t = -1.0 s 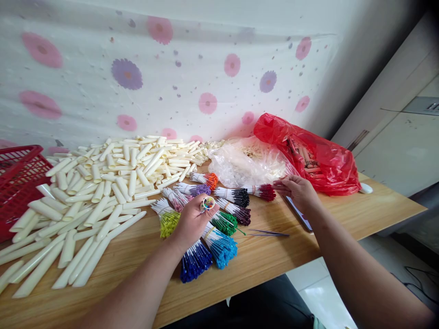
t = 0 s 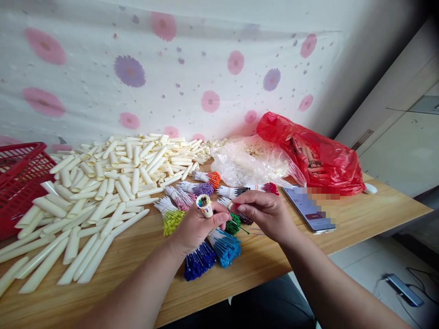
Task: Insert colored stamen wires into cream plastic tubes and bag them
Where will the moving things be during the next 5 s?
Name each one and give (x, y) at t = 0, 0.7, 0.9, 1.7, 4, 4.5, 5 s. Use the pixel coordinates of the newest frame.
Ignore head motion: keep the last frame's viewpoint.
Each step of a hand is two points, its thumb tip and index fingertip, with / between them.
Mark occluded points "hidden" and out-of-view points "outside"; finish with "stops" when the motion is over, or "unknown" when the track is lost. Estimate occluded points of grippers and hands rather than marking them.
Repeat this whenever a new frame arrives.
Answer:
cream plastic tube: (205, 207) (206, 207) (205, 207) (209, 211) (188, 187) (190, 187) (192, 188)
red-tipped stamen wire: (230, 207) hidden hidden (222, 227) hidden hidden hidden
left hand: (229, 214)/(229, 221) (215, 200)/(216, 202) (211, 200)/(214, 203) (213, 202)/(213, 204) (177, 188)/(197, 197) (182, 188)/(199, 197) (185, 189)/(201, 197)

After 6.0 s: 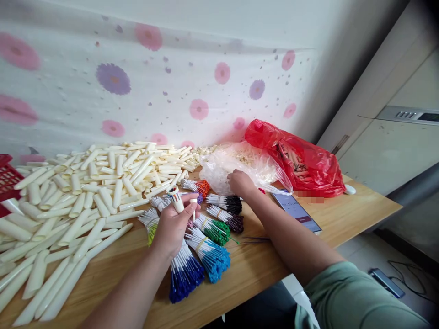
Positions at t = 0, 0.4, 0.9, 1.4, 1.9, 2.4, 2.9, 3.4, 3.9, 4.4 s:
cream plastic tube: (178, 202) (183, 201) (183, 204) (186, 203) (189, 205) stops
cream plastic plunger cap: (194, 208) (200, 203) (204, 207) (204, 209) (204, 209) (206, 213) (206, 213) (206, 211) stops
left hand: (198, 202)/(196, 195) (202, 205)/(199, 200) (204, 209)/(204, 208) (205, 209)/(205, 212) (207, 210)/(207, 212) (208, 211)/(207, 215) (207, 211)/(206, 215) (208, 211)/(208, 214) (206, 209)/(204, 215) (205, 209)/(204, 214)
right hand: (227, 181)/(229, 181) (228, 179)/(226, 179) (211, 202)/(209, 199) (208, 206)/(208, 208) (205, 206)/(211, 211) (206, 207)/(217, 213) (206, 206)/(214, 213) (206, 207)/(211, 211) (206, 204)/(212, 213) (207, 206)/(210, 210)

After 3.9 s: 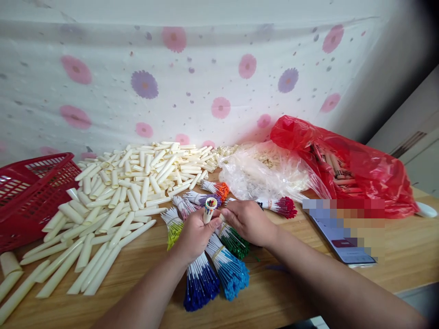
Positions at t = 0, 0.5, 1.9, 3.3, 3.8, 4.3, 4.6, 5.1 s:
cream plastic tube: (209, 210) (209, 208) (210, 226) (216, 220) (219, 220) (219, 215) (219, 211) (222, 220)
cream plastic plunger cap: (222, 218) (222, 215) (250, 229) (227, 217) (229, 213) (226, 200) (223, 196) (230, 203)
left hand: (223, 216)/(221, 221) (223, 216)/(221, 219) (218, 218)/(223, 212) (225, 225)/(217, 225) (225, 223)/(223, 227) (229, 220)/(232, 219) (229, 219)/(228, 226) (231, 227)/(229, 233)
right hand: (223, 211)/(230, 220) (225, 213)/(228, 217) (267, 248)/(259, 236) (236, 216)/(231, 217) (232, 213)/(235, 218) (224, 210)/(225, 197) (222, 217)/(220, 189) (229, 211)/(226, 199)

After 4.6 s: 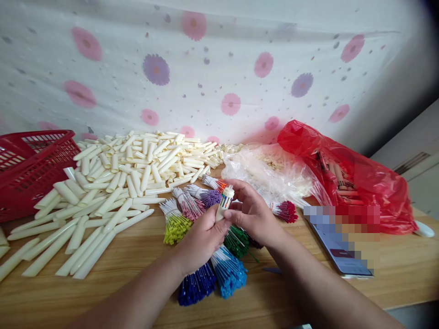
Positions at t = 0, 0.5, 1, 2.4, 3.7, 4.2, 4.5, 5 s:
cream plastic tube: (223, 207) (225, 216) (370, 176) hidden hidden hidden hidden hidden
cream plastic plunger cap: (228, 192) (235, 200) hidden hidden hidden hidden hidden hidden
cream plastic tube: hidden hidden hidden hidden hidden (189, 202) (176, 199) (178, 193)
right hand: (226, 213)/(227, 184) (235, 208)/(232, 196) (379, 172)/(379, 174) (203, 174)/(204, 170) (212, 170)/(214, 166) (193, 216)/(198, 212) (260, 227)/(260, 232) (226, 181)/(225, 183)

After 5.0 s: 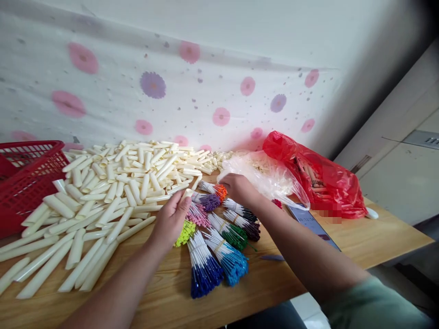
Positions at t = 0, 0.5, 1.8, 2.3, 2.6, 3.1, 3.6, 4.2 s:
cream plastic tube: (185, 196) (183, 199) (221, 234) (220, 234) (221, 234) (219, 225) (221, 233) (213, 221)
cream ribbed plastic insert: hidden hidden (235, 228) (233, 229) (233, 230) (229, 219) (230, 226) (220, 216)
left hand: (191, 197)/(192, 198) (188, 200)/(189, 205) (226, 237)/(221, 238) (224, 236)/(220, 238) (225, 236)/(217, 241) (222, 228)/(219, 233) (222, 237)/(220, 237) (219, 224)/(213, 237)
right hand: (224, 185)/(223, 187) (210, 171)/(212, 167) (235, 192)/(221, 175) (234, 194)/(221, 182) (231, 193)/(219, 189) (233, 187)/(222, 183) (226, 204)/(209, 184) (227, 209)/(216, 203)

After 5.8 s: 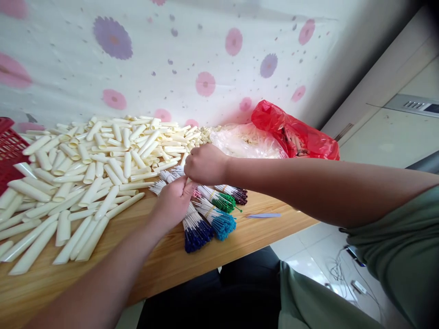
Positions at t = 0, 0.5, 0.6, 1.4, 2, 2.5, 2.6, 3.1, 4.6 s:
cream plastic tube: (188, 183) (194, 175) (194, 179) (164, 176) (158, 170) (162, 175) (162, 175) (164, 177) (180, 196)
left hand: (197, 180)/(192, 192) (194, 184)/(193, 175) (195, 185)/(195, 178) (178, 176)/(174, 183) (167, 174)/(163, 178) (167, 181)/(167, 184) (168, 182)/(168, 185) (168, 183)/(167, 187) (197, 191)/(197, 188)
right hand: (193, 172)/(197, 175) (240, 171)/(239, 173) (252, 176)/(248, 178) (244, 180)/(241, 183) (194, 196)/(193, 202) (173, 195)/(176, 197) (175, 194)/(176, 197) (171, 195)/(172, 194) (229, 177)/(227, 173)

